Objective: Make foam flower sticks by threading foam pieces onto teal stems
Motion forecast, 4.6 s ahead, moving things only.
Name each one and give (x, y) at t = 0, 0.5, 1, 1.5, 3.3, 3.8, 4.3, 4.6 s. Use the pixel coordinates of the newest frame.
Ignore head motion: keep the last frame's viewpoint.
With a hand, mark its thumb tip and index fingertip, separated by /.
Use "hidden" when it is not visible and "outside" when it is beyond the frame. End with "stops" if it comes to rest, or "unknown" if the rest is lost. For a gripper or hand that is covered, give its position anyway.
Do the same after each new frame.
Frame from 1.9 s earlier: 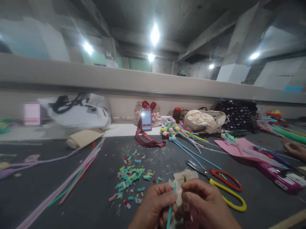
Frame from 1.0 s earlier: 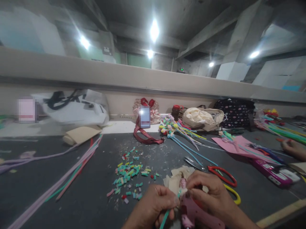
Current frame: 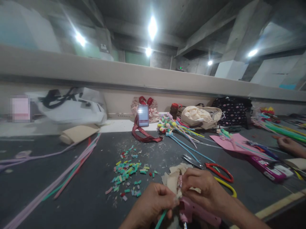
teal stem with cream flower bud: (164, 214) (163, 213) (164, 210) (173, 208) (174, 205) (176, 205) (173, 210) (169, 213)
left hand: (180, 200)/(176, 208) (180, 200)/(175, 207) (180, 193)/(175, 200) (182, 199)/(181, 209) (179, 198)/(181, 207) (181, 204)/(179, 204) (179, 190)/(182, 214) (181, 199)/(178, 212)
right hand: (186, 195)/(185, 201) (182, 195)/(181, 202) (186, 185)/(181, 181) (186, 194)/(181, 193) (182, 204)/(179, 196) (182, 201)/(183, 198) (181, 204)/(180, 197) (178, 203)/(178, 197)

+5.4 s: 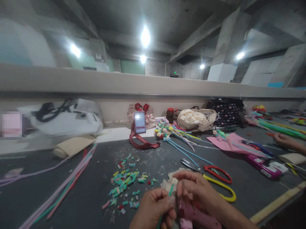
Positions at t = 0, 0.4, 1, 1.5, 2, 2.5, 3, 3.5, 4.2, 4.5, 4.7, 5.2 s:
teal stem with cream flower bud: (165, 205) (162, 205) (158, 208) (138, 215) (107, 227) (109, 218) (110, 217) (113, 218) (112, 216) (114, 215) (112, 215) (110, 217)
small teal foam piece: hidden hidden hidden hidden hidden hidden (142, 181) (141, 181) (135, 171) (133, 175) (137, 169) (135, 176)
left hand: (177, 197)/(172, 204) (170, 188)/(174, 198) (164, 192)/(170, 203) (145, 201)/(150, 208) (116, 203)/(128, 207) (126, 173)/(130, 174) (127, 174)/(131, 178) (133, 177)/(129, 189) (131, 175)/(129, 187) (133, 178)/(132, 187) (132, 178)/(130, 186) (132, 177)/(130, 186)
right hand: (181, 184)/(175, 181) (176, 183)/(180, 187) (171, 177)/(169, 182) (186, 165)/(190, 177) (168, 193)/(174, 207) (148, 176)/(144, 179) (148, 180)/(144, 182) (143, 181)/(142, 180) (136, 170)/(139, 174) (133, 174)/(136, 177) (141, 172)/(137, 172) (140, 171)/(138, 171)

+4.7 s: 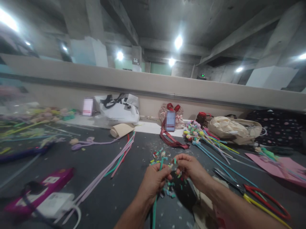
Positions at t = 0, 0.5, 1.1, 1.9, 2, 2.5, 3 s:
teal stem with cream flower bud: (157, 193) (156, 193) (155, 191) (157, 196) (159, 195) (161, 195) (164, 200)
left hand: (172, 168)/(169, 175) (173, 167)/(169, 174) (167, 161)/(165, 171) (178, 173)/(173, 183) (178, 172)/(174, 183) (178, 170)/(177, 182) (182, 175)/(180, 190)
right hand: (178, 165)/(174, 164) (177, 165)/(174, 164) (182, 168)/(183, 173) (176, 170)/(178, 174) (177, 169)/(180, 176) (178, 168)/(180, 177) (225, 197)/(229, 200)

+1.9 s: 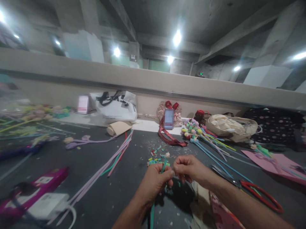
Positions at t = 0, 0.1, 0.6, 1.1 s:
teal stem with cream flower bud: (155, 194) (157, 193) (159, 193) (163, 198)
left hand: (176, 170)/(171, 181) (177, 170)/(172, 180) (176, 168)/(175, 180) (180, 173)/(178, 188)
right hand: (174, 168)/(177, 172) (175, 167)/(179, 174) (177, 166)/(178, 174) (223, 194)/(227, 196)

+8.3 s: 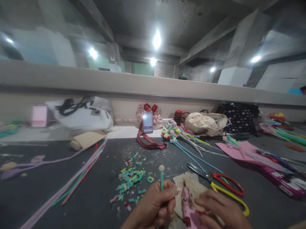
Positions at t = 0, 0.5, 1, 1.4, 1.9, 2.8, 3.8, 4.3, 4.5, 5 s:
teal stem with cream flower bud: (162, 191) (166, 196) (169, 200) (168, 205) (164, 205) (166, 210) (165, 211) (165, 207) stops
left hand: (177, 186)/(173, 195) (181, 200)/(179, 210) (182, 194)/(180, 222) (177, 186)/(178, 202) (176, 185)/(175, 197) (180, 195)/(180, 204) (178, 196)/(182, 206) (177, 195)/(179, 207) (178, 196)/(176, 209) (177, 195)/(174, 210)

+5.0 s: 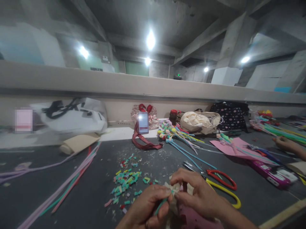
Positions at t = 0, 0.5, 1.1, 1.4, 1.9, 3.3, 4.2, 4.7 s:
teal stem with cream flower bud: (161, 204) (160, 204) (158, 196) (158, 200) (145, 191) (120, 216) (96, 225) (115, 228)
left hand: (172, 193)/(170, 209) (172, 190)/(167, 210) (164, 177)/(166, 190) (167, 185)/(165, 200) (151, 167)/(155, 175) (132, 185)/(133, 193) (113, 175)/(116, 181) (139, 187)/(141, 190)
right hand: (178, 196)/(172, 190) (175, 192)/(173, 193) (169, 187)/(166, 180) (170, 201)/(160, 175) (176, 198)/(179, 202) (163, 186)/(165, 193) (165, 187)/(164, 188) (197, 221)/(192, 214)

